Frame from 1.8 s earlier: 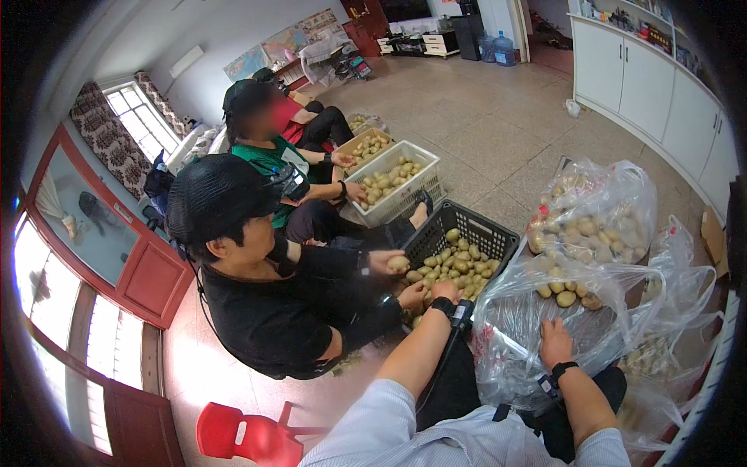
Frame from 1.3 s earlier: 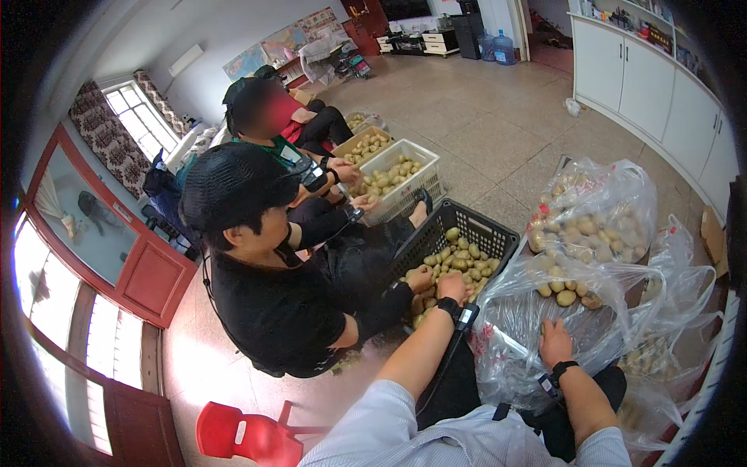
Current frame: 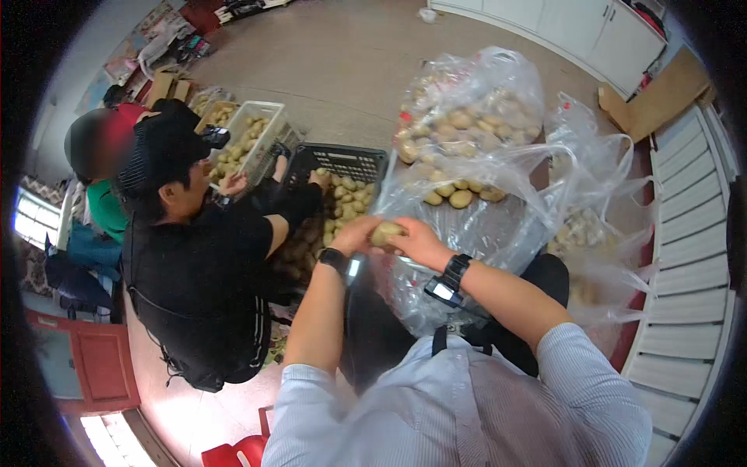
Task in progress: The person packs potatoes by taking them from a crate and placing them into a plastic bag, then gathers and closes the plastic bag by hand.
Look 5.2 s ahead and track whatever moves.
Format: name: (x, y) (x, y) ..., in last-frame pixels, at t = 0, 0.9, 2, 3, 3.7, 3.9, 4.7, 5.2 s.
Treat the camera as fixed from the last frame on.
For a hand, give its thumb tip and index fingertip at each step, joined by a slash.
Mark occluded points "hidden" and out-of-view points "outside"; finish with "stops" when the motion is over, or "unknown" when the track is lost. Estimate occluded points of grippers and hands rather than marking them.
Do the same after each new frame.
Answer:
yellow potato: hidden hidden (419, 211) (447, 234) (418, 226) (391, 234) (361, 217) (344, 217)
left hand: (378, 215)/(384, 220) (357, 233)/(339, 229) (346, 212)/(345, 213) (348, 231)/(341, 234) (353, 211)/(361, 217) (363, 209)/(373, 218) (350, 205)/(360, 208) (332, 210)/(341, 211)
right hand: (390, 237)/(388, 228) (446, 202)/(457, 184) (436, 212)/(438, 188) (452, 245)/(449, 223) (419, 241)/(424, 231) (391, 237)/(398, 231) (447, 233)/(451, 214) (461, 244)/(460, 217)

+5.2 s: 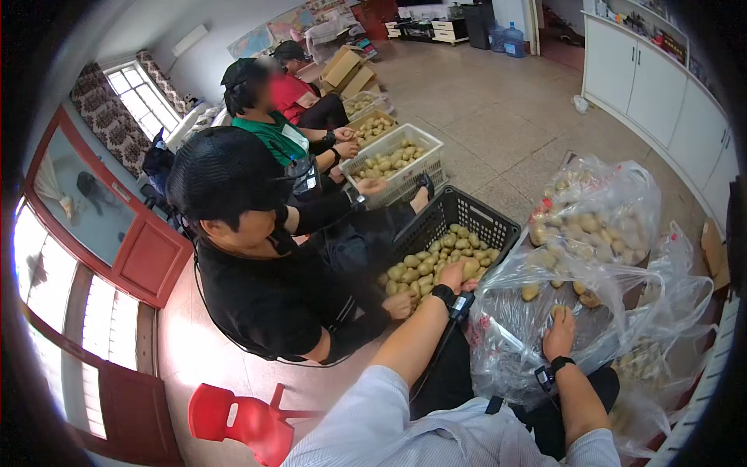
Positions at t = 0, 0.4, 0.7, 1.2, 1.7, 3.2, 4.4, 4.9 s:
yellow potato: (559, 312) (559, 312) (559, 312) (559, 312) (559, 312) (559, 312) (539, 320) (501, 294)
yellow potato: hidden hidden hidden hidden (565, 325) (494, 284) hidden hidden
left hand: (464, 257)/(469, 261) (465, 278)/(459, 274) (461, 284)/(451, 278) (453, 285)/(446, 279) (463, 264)/(469, 262) (491, 272)/(494, 277) (455, 285)/(453, 284) (502, 277)/(504, 288)
right hand: (550, 332)/(560, 309) (554, 335)/(561, 312) (557, 337)/(562, 315) (562, 339)/(567, 318) (563, 335)/(569, 318) (528, 314)/(535, 299) (537, 327)/(543, 318) (510, 285)/(509, 286)

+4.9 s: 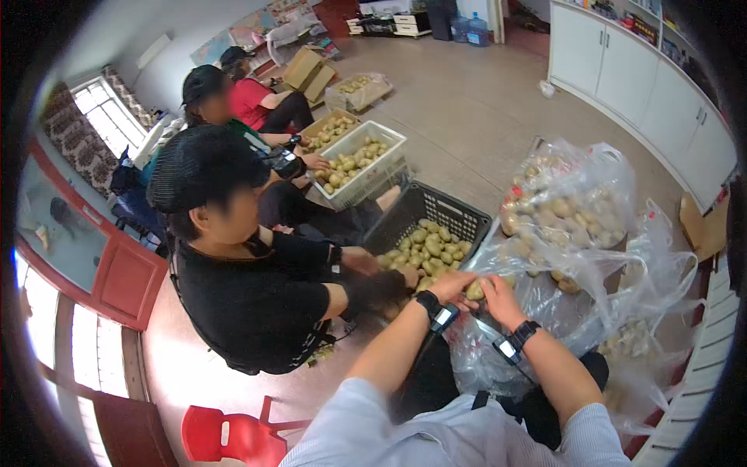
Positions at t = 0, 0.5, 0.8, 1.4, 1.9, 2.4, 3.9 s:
yellow potato: (475, 290) (454, 272) hidden hidden hidden hidden hidden
yellow potato: (508, 280) (503, 284) (506, 291) (511, 304) (516, 315) (528, 311) (465, 291)
left hand: (475, 273)/(478, 283) (448, 261)/(454, 267) (435, 263)/(440, 264) (431, 271)/(434, 266) (423, 275)/(421, 279) (437, 269)/(438, 275) (471, 274)/(473, 283)
right hand: (484, 281)/(483, 281) (502, 299)/(504, 285) (503, 298)/(504, 279) (511, 305)/(509, 295) (517, 323)/(520, 310) (527, 320)/(532, 304) (481, 292)/(481, 286)

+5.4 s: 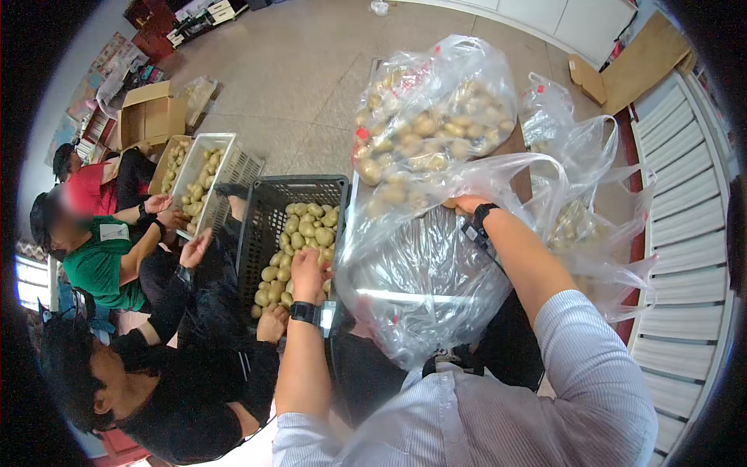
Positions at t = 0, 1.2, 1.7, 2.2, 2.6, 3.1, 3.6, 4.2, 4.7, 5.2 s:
yellow potato: hidden (428, 274) (398, 288) (361, 287) (315, 271) hidden hidden hidden hidden hidden
long brownish potato: hidden hidden (449, 292) (449, 292) (440, 299) (441, 288) (441, 288) (431, 284) (380, 301) (352, 294)
left hand: (314, 248)/(316, 250) (315, 264)/(316, 264) (360, 279)/(359, 281) (353, 272)/(363, 279) (318, 269)/(313, 259) (312, 275)/(306, 273) (318, 281)/(303, 283) (298, 268)/(297, 270) (324, 264)/(331, 264) (347, 275)/(354, 273)
right hand: (442, 198)/(456, 212) (432, 286)/(430, 262) (394, 300)/(400, 277) (394, 298)/(392, 281) (444, 284)/(445, 265) (445, 286)/(448, 265) (441, 284)/(448, 270) (429, 281)/(433, 268) (381, 295)/(380, 277) (366, 287)/(360, 271)

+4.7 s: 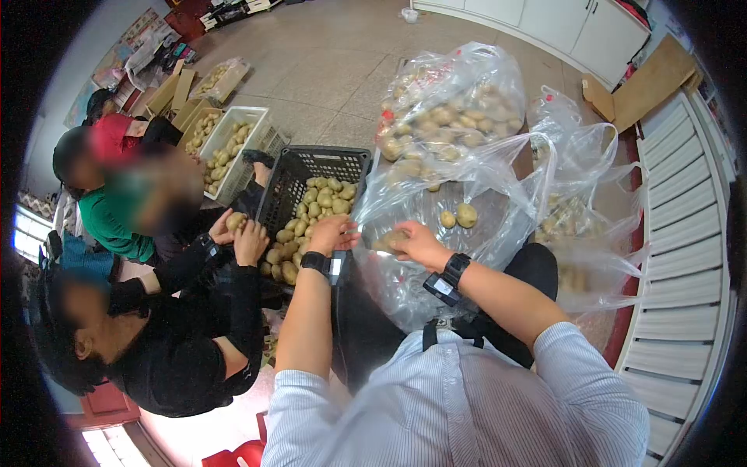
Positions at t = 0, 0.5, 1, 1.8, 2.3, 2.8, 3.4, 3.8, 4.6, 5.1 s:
long brownish potato: (392, 242) (369, 229) (336, 220) hidden hidden hidden hidden hidden hidden hidden
small yellow potato: (447, 218) (447, 218) (447, 221) (444, 235) (427, 225) (373, 229) (345, 222) hidden hidden hidden
yellow potato: (466, 215) (466, 215) (466, 215) (466, 215) (466, 215) (466, 215) hidden hidden (450, 237) (437, 236)
left hand: (343, 215)/(348, 218) (364, 221)/(370, 223) (329, 215)/(337, 215) (332, 235)/(324, 236) (332, 217)/(334, 220) (359, 212)/(364, 219) (338, 211)/(344, 215) (322, 219)/(329, 221) (326, 242)/(311, 245) (315, 221)/(318, 221)
right hand: (392, 243)/(392, 230) (380, 230)/(376, 219) (446, 232)/(443, 216) (446, 244)/(444, 231) (421, 235)/(424, 223) (368, 232)/(366, 228) (441, 224)/(440, 208) (463, 230)/(458, 211) (454, 245)/(449, 229) (435, 233)/(432, 232)

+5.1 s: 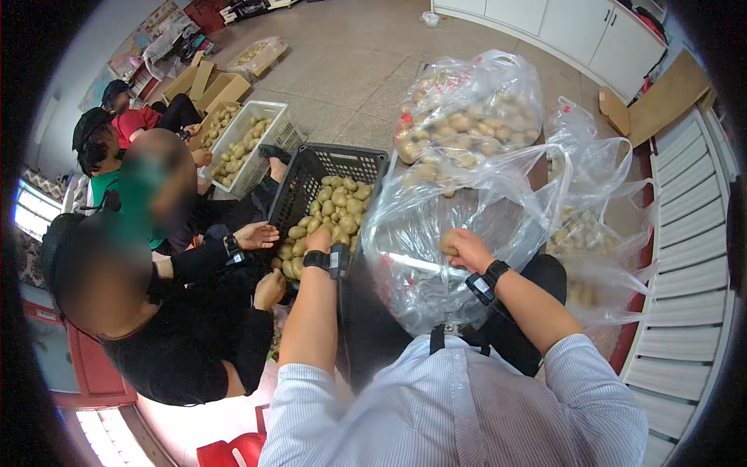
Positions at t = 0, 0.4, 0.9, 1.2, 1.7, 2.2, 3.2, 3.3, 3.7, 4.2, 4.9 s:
yellow potato: (449, 242) (401, 233) (374, 233) (348, 227) hidden hidden hidden hidden hidden hidden hidden
left hand: (329, 220)/(332, 220) (366, 215)/(370, 220) (378, 218)/(383, 225) (341, 216)/(347, 222) (332, 222)/(336, 228) (371, 223)/(374, 227) (388, 218)/(386, 213) (387, 215)/(385, 209) (388, 212)/(387, 210) (387, 214)/(387, 215) (396, 215)/(406, 227)
right hand: (448, 239)/(445, 237) (401, 234)/(397, 235) (395, 238)/(394, 239) (426, 274)/(442, 260) (450, 279)/(456, 278) (450, 307)/(454, 305) (487, 190)/(489, 179) (499, 175)/(500, 167) (499, 198)/(496, 194) (492, 217)/(491, 208) (398, 236)/(406, 233)

